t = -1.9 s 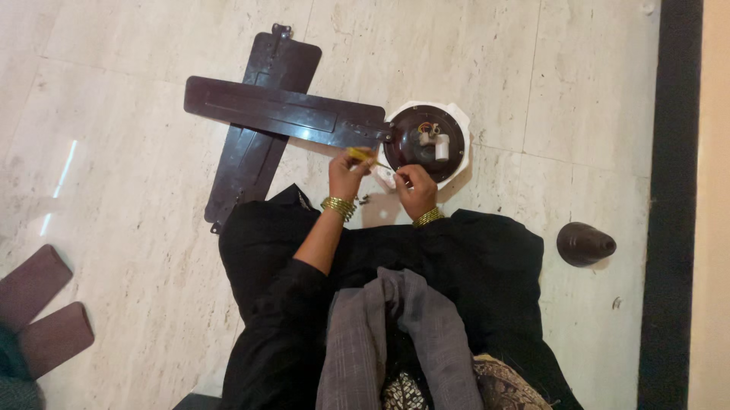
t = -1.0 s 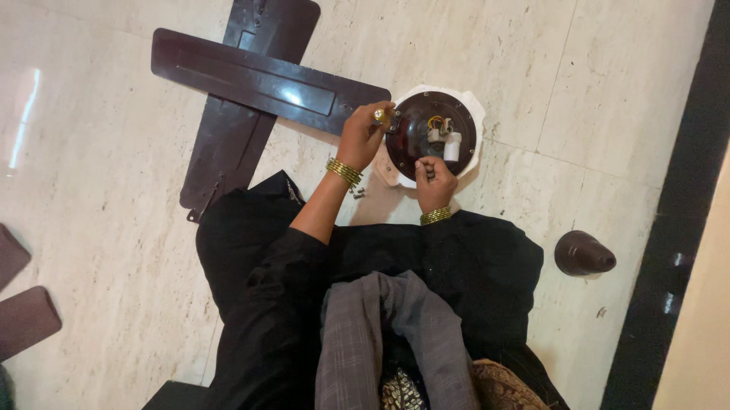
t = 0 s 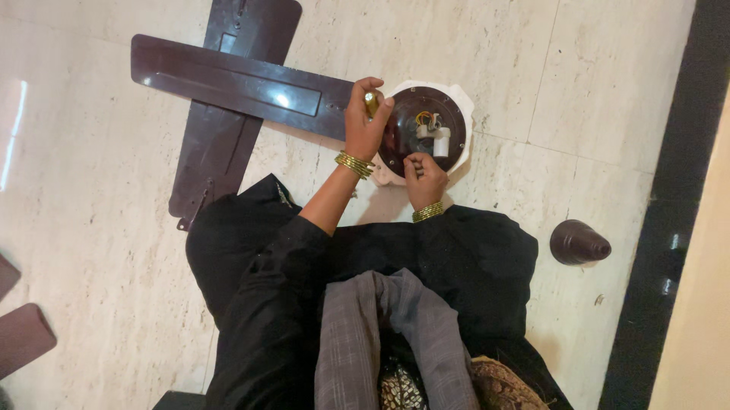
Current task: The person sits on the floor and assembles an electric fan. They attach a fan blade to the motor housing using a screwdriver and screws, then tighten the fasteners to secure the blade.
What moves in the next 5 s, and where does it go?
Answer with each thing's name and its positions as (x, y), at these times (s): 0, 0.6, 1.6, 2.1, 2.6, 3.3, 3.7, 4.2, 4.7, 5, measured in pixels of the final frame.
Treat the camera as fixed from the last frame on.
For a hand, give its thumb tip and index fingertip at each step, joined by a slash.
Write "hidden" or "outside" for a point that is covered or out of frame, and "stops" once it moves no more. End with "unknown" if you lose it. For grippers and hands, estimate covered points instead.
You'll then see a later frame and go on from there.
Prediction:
yellow-handled screwdriver: (372, 106) (381, 110) hidden hidden hidden (388, 106) (380, 102) hidden hidden hidden
left hand: (389, 99)/(379, 82) (390, 84)/(381, 111) (417, 112)/(395, 118) (404, 89)/(402, 109) (408, 105)/(398, 118) (402, 95)/(402, 93) (391, 108)/(385, 102) (398, 124)/(401, 114) (391, 129)/(394, 113) (387, 121)/(388, 114)
right hand: (407, 159)/(411, 158) (406, 156)/(410, 155) (406, 156)/(408, 154) (405, 154)/(409, 151) (403, 157)/(407, 154) (404, 157)/(407, 155) (402, 157)/(406, 153) (402, 135)/(399, 113) (391, 99)/(400, 96) (404, 98)/(404, 101)

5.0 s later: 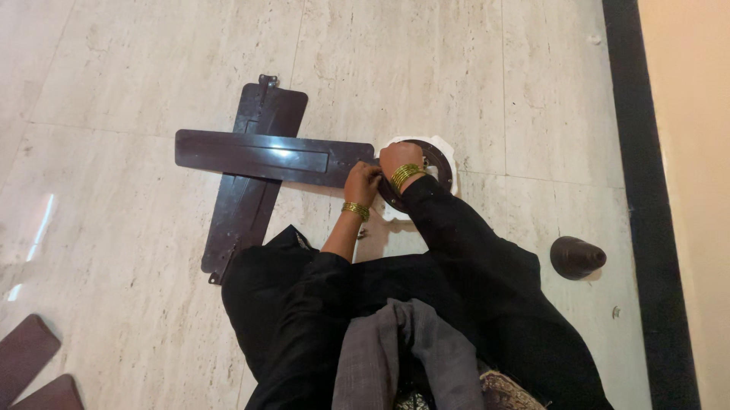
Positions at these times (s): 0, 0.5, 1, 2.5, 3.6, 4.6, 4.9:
right hand: (389, 157)/(390, 160) (374, 173)/(381, 172) (377, 172)/(383, 167) (386, 161)/(389, 158) (380, 172)/(381, 159) (392, 163)/(391, 147) (394, 164)/(394, 144)

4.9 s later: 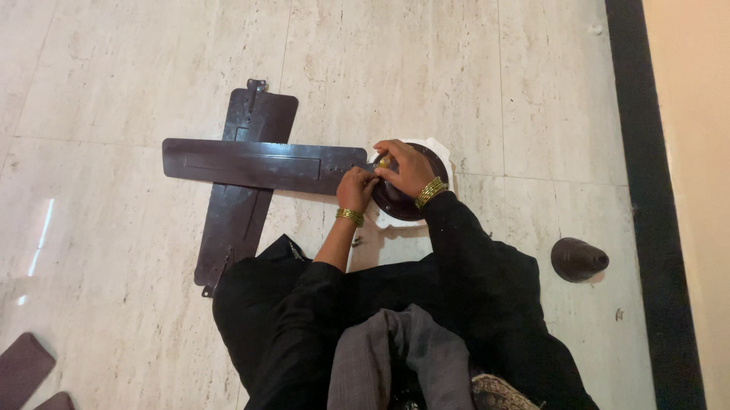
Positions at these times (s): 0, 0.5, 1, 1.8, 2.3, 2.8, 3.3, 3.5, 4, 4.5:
right hand: (378, 170)/(379, 150) (391, 160)/(387, 153) (384, 166)/(378, 147) (380, 170)/(383, 154) (383, 169)/(382, 162) (386, 165)/(377, 147) (380, 157)/(387, 155) (383, 165)/(385, 145) (389, 161)/(383, 151) (389, 162)/(378, 156)

